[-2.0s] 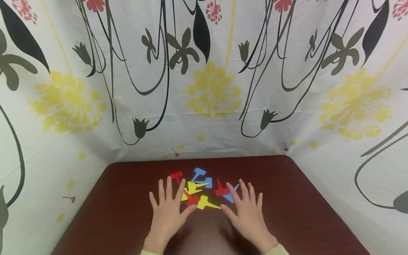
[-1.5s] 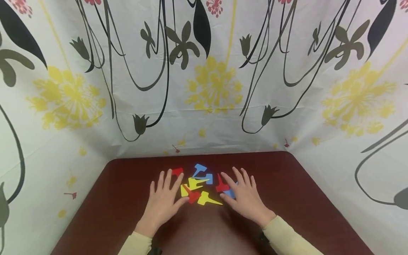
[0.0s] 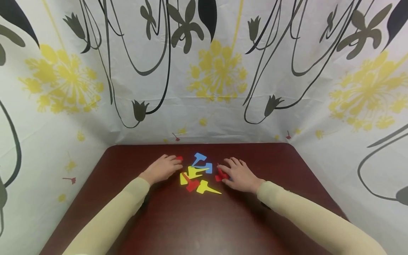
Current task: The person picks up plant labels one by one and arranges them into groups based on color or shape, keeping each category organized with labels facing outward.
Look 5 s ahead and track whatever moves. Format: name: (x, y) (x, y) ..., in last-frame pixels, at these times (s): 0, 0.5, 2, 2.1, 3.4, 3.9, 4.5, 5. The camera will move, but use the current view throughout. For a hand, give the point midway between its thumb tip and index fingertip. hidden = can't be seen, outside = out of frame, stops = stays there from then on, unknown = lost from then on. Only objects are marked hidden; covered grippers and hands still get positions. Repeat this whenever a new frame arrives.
red T-shaped plant label: (179, 159) (178, 158) (164, 163) (161, 165) (146, 182) (144, 184) (142, 186) (140, 190)
left hand: (182, 171) (184, 174) (166, 168) (163, 170) (143, 189) (140, 195) (139, 201) (136, 206)
right hand: (224, 174) (224, 174) (225, 173) (225, 173) (206, 170) (199, 171) (194, 172) (187, 174)

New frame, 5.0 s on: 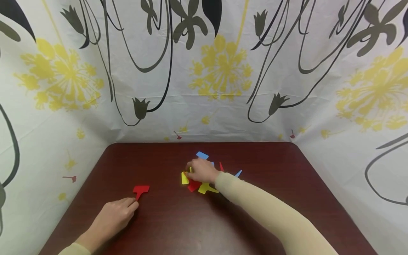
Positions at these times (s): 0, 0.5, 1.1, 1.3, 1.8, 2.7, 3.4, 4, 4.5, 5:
left hand: (137, 207) (136, 210) (137, 212) (137, 211) (136, 201) (141, 200) (143, 201) stops

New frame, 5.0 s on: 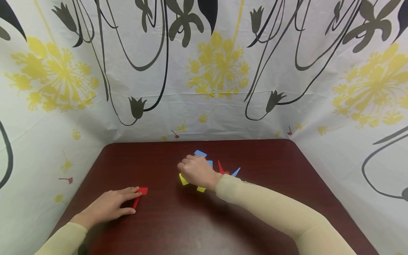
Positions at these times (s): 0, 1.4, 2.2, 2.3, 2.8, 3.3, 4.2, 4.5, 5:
red T-shaped plant label: hidden hidden (164, 188) (163, 188) (158, 190) (156, 190) stops
right hand: (185, 171) (170, 193) (164, 203) (162, 204) (159, 209) (156, 210) (159, 205) stops

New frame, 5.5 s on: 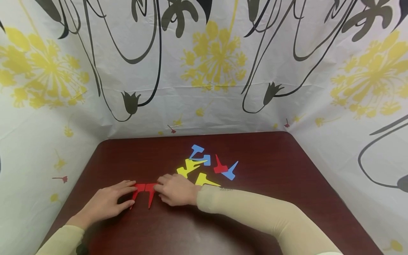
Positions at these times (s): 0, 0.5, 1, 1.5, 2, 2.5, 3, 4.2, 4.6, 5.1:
red T-shaped plant label: (220, 168) (220, 168) (219, 168) (219, 169) (218, 170) (218, 170) (224, 170) (222, 169) (215, 170) (203, 168)
left hand: (140, 196) (151, 196) (155, 199) (157, 198) stops
right hand: (161, 193) (178, 177) (198, 164) (212, 157) (219, 158) (219, 160) (219, 159) (218, 157) (214, 158) (208, 156)

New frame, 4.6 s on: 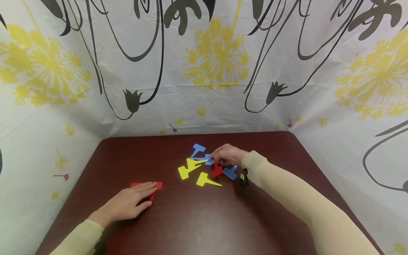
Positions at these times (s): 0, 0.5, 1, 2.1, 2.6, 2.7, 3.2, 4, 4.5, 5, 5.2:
red T-shaped plant label: (217, 170) (205, 168) (198, 165) (175, 183) (170, 187) stops
right hand: (215, 158) (210, 156) (206, 153) (176, 181) (174, 187) (173, 189) (171, 197) (171, 196) (173, 195) (174, 194) (175, 189)

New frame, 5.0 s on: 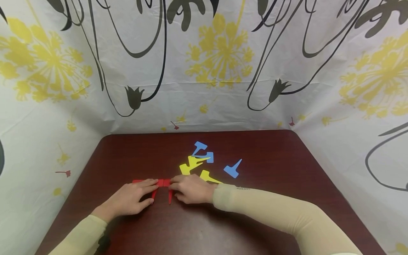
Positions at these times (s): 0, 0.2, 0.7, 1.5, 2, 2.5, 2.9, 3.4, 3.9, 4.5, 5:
yellow T-shaped plant label: (186, 169) (186, 169) (185, 170) (186, 169) (185, 166) (186, 165) (188, 167) (188, 171) (187, 175) (188, 179) (187, 181)
left hand: (160, 193) (159, 191) (162, 191) (161, 193) (164, 192) (165, 192) (169, 193) (174, 192) (177, 193) stops
right hand: (176, 192) (177, 187) (194, 170) (200, 169) (198, 166) (196, 165) (196, 167) (197, 173) (194, 181) (192, 188) (191, 192)

